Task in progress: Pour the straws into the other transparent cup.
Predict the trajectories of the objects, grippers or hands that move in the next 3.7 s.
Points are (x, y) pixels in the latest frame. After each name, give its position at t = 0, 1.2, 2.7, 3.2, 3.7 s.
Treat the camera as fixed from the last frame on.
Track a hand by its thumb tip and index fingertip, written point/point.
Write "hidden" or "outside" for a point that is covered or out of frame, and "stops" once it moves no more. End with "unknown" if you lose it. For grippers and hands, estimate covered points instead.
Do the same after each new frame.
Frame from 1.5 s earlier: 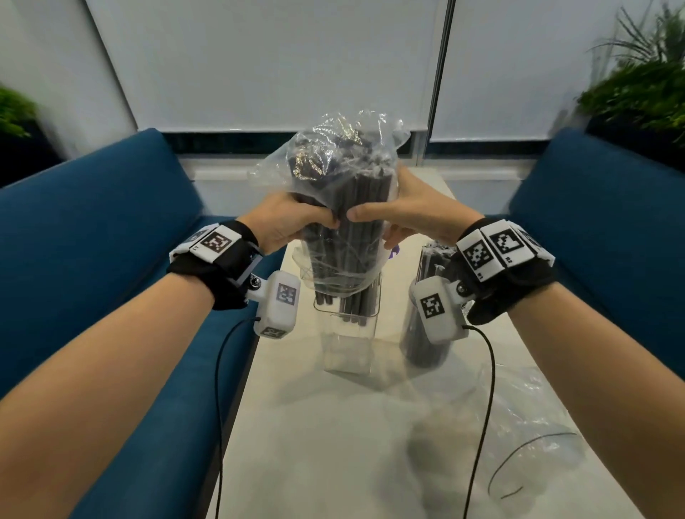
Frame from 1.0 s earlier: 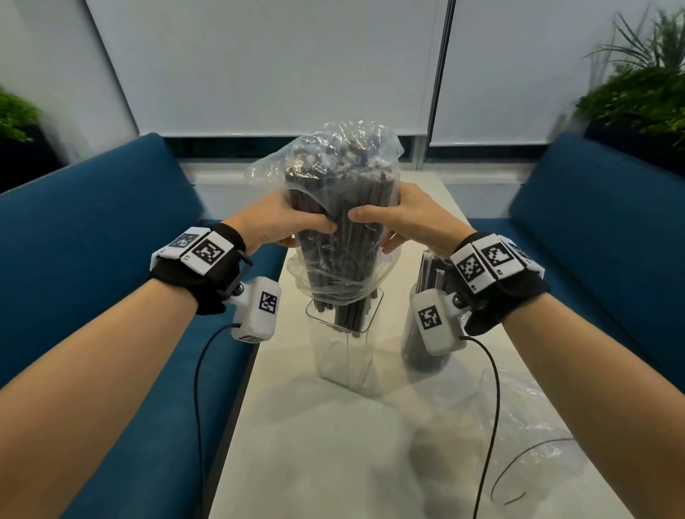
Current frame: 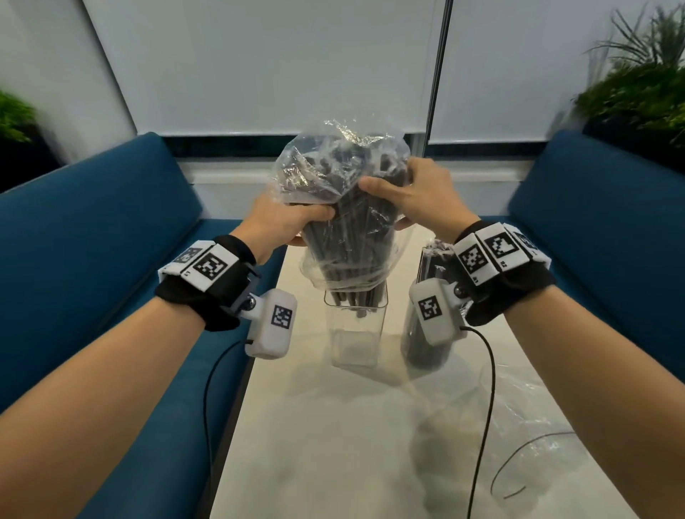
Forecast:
bundle of dark wrapped straws: (351, 223) (350, 266) (354, 290) (356, 298) (356, 298)
clear plastic straw bag: (346, 198) (350, 185) (340, 221) (356, 187) hidden
left hand: (335, 212)/(326, 193) (337, 178)/(326, 157) (292, 206)/(296, 180) (212, 238)/(212, 209) unknown
right hand: (360, 179)/(374, 176) (378, 162)/(392, 165) (392, 185)/(384, 188) (426, 133)/(418, 147) unknown

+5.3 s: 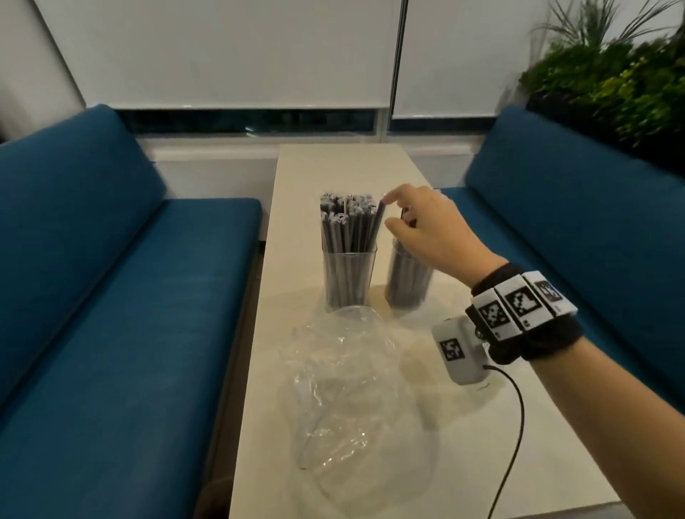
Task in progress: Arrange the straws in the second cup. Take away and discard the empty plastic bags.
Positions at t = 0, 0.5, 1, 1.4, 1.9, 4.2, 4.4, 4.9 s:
clear plastic bag with black tie: (499, 314) (499, 314) (499, 314) (499, 314) (499, 314) hidden (418, 343) (372, 342)

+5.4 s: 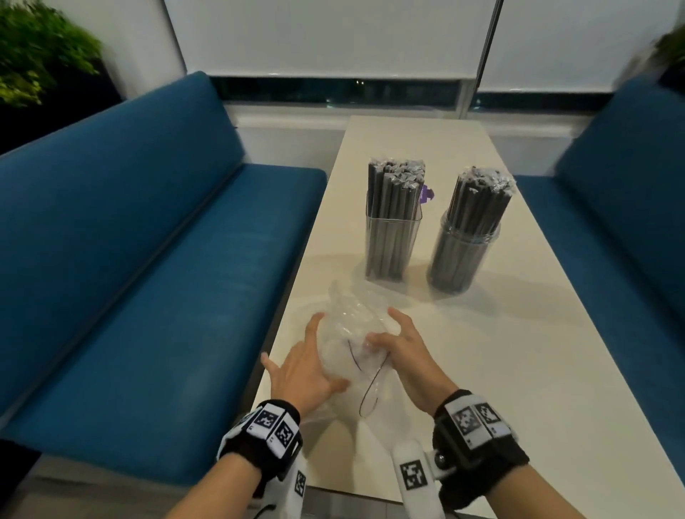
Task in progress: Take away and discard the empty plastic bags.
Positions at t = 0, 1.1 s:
clear plastic straw bag: (340, 358) (339, 425)
clear plastic bag with black tie: (359, 348) (349, 435)
left hand: (347, 381)/(319, 314) (356, 430)/(348, 385)
right hand: (370, 337)/(388, 309) (349, 418)/(346, 398)

